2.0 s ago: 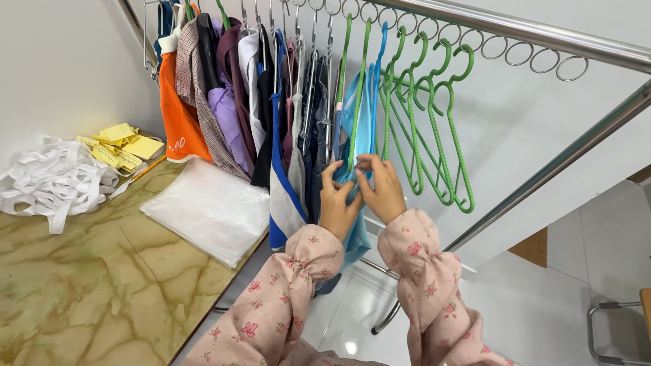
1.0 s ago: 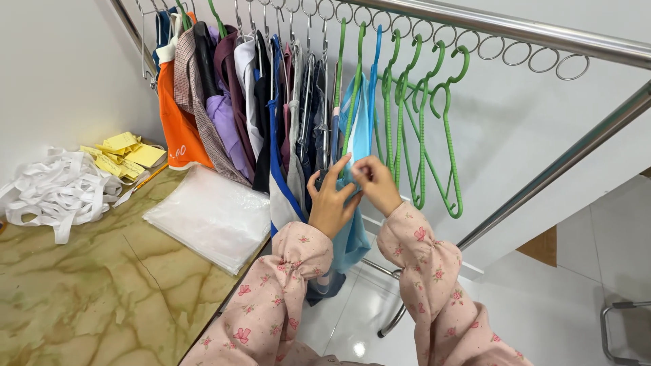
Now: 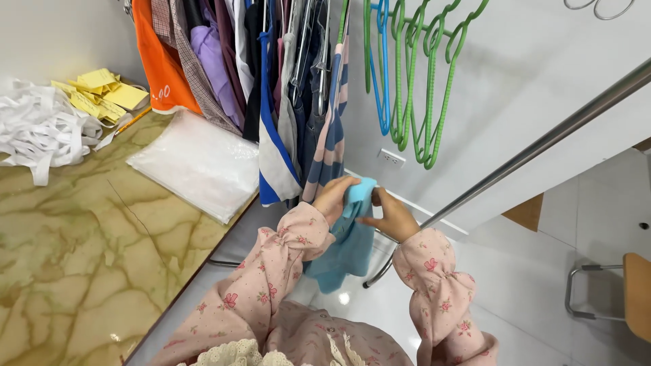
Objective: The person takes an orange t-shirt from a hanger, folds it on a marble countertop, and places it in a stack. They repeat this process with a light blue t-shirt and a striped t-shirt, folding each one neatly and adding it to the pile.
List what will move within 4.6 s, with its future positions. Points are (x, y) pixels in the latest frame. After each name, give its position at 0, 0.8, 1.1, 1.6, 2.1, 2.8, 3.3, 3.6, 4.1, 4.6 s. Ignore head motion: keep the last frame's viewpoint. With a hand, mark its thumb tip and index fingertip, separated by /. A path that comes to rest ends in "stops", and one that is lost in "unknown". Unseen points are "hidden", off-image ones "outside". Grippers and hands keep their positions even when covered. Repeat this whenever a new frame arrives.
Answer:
light blue t-shirt: (348, 236) (353, 239) (351, 242) (352, 238) (363, 236) (372, 221) (347, 219) (340, 228) (338, 242) (357, 225)
left hand: (363, 177)/(360, 178) (362, 182)/(360, 195) (374, 192)/(354, 214) (339, 213)/(338, 168) (307, 178)/(306, 165) (317, 197)/(315, 177) (283, 171)/(276, 180) (286, 186)/(276, 193) (350, 192)/(347, 208) (334, 211)/(325, 181)
right hand: (357, 221)/(368, 196) (392, 227)/(391, 224) (376, 212)/(370, 204) (367, 194)/(373, 205) (407, 197)/(404, 194) (428, 190)/(433, 200) (396, 201)/(420, 217) (390, 185)/(405, 202) (332, 198)/(338, 198) (363, 214)/(352, 189)

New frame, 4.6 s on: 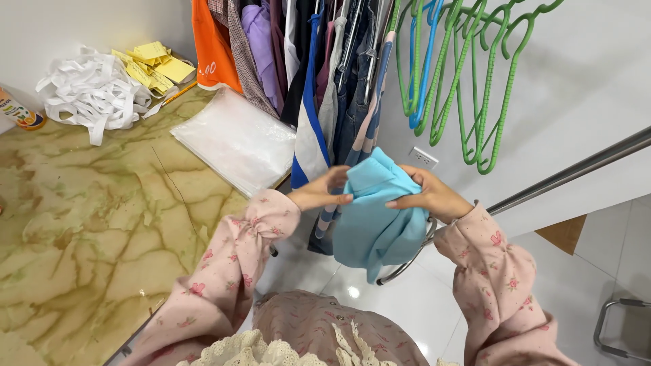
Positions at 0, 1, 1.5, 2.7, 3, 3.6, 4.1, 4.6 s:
light blue t-shirt: (379, 216) (336, 201) (319, 208) (167, 219) (133, 215) (148, 212) (146, 218) (155, 224)
left hand: (357, 198)/(351, 169) (356, 191)/(350, 177) (306, 176)/(304, 165) (90, 214)/(83, 207) (15, 182)/(4, 169) (78, 200)/(62, 184) (66, 214)/(72, 207) (126, 198)/(102, 186)
right hand: (387, 205)/(378, 179) (391, 177)/(393, 173) (361, 187)/(364, 177) (157, 163)/(161, 157) (101, 128)/(103, 120) (128, 140)/(133, 145) (138, 172)/(142, 169) (126, 195)/(120, 167)

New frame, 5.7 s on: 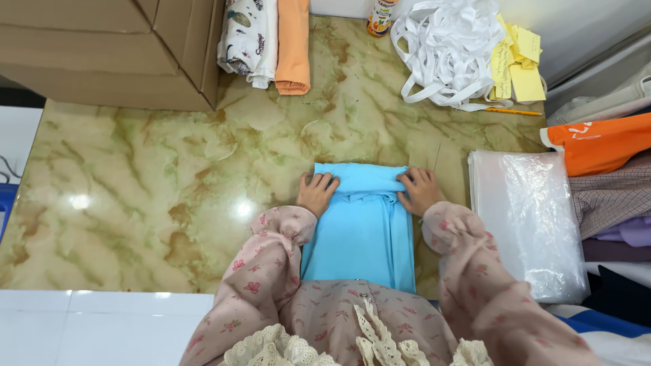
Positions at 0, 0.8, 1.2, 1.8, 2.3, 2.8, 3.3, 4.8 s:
light blue t-shirt: (359, 224) (356, 227) (357, 220) (359, 224) (353, 222) (346, 216) (343, 212) (341, 206)
left hand: (331, 185)/(335, 182) (322, 209)/(317, 179) (344, 145)/(341, 149) (341, 181)/(335, 169) (335, 176)/(338, 148) (333, 150)/(330, 156) (307, 160)/(301, 143) (306, 189)/(280, 167)
right hand: (398, 192)/(398, 178) (377, 199)/(375, 174) (393, 169)/(389, 153) (383, 193)/(381, 167) (385, 183)/(384, 165) (383, 195)/(386, 162) (377, 200)/(380, 174) (360, 208)/(366, 176)

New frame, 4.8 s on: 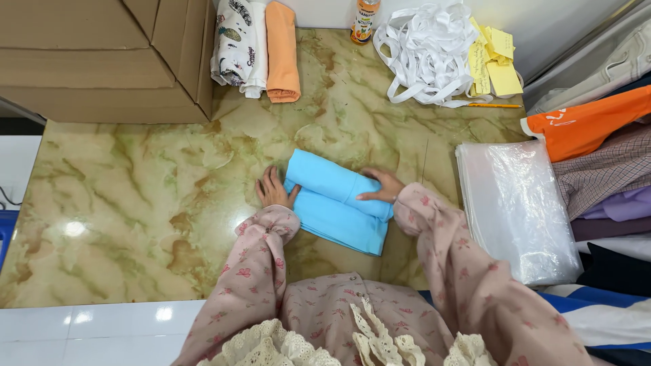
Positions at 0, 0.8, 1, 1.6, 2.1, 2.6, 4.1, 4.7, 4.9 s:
light blue t-shirt: (338, 198) (330, 200) (328, 201) (287, 155) (236, 14) outside (293, 60) hidden hidden
left hand: (302, 185)/(275, 165) (277, 199)/(272, 196) (286, 201)/(283, 203) (291, 141)/(309, 155) (269, 33)/(251, 53) (241, 22)/(235, 18) (484, 193)/(491, 193) outside outside
right hand: (356, 198)/(359, 168) (345, 221)/(343, 211) (349, 207)/(351, 181) (306, 180)/(321, 155) (280, 91)/(302, 82) (327, 142)/(325, 135) (634, 345)/(637, 331) outside outside

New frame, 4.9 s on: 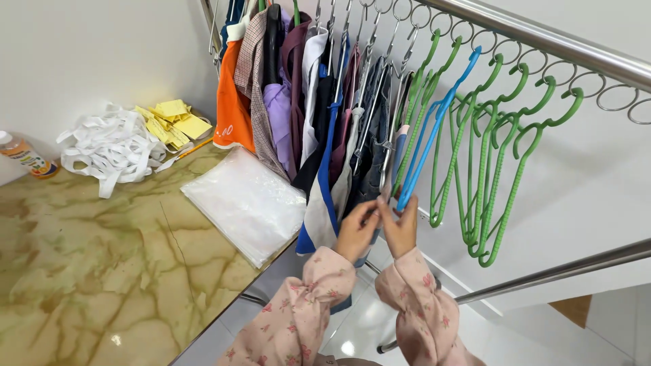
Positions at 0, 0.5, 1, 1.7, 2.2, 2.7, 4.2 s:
pink and blue striped t-shirt: (384, 193) (400, 195) (398, 227) (382, 278) (393, 294) (392, 295) (368, 285)
left hand: (377, 209)/(381, 200) (405, 196)/(406, 175) (434, 188)/(413, 175) (404, 241)/(387, 247) (405, 244)/(396, 225) (394, 235)/(384, 220) (278, 253)/(270, 260)
right hand: (379, 201)/(401, 188) (407, 212)/(421, 207) (412, 245)/(416, 240) (395, 254)/(400, 251) (410, 250)/(406, 259) (405, 257)/(395, 244) (457, 247)/(453, 239)

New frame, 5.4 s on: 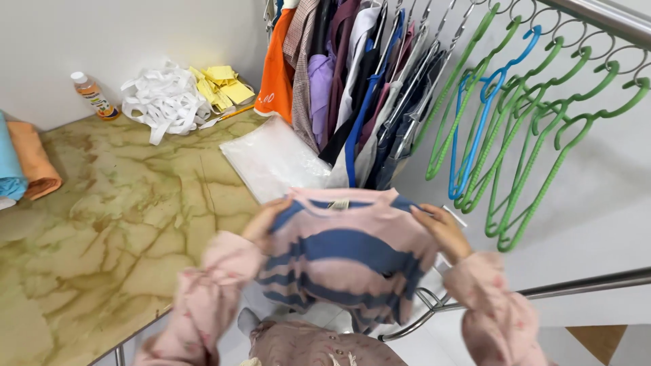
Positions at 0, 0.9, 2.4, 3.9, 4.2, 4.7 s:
pink and blue striped t-shirt: (346, 256) (367, 246) (348, 256) (275, 253) (232, 255) (164, 233)
left hand: (294, 195)/(298, 199) (374, 205)/(375, 209) (369, 220)/(359, 218) (237, 228)/(235, 226) (157, 265)/(149, 254) (56, 225)/(58, 223)
right hand: (401, 226)/(393, 224) (386, 215)/(372, 213) (380, 240)/(388, 231) (327, 235)/(327, 225) (286, 212)/(290, 207) (205, 180)/(212, 179)

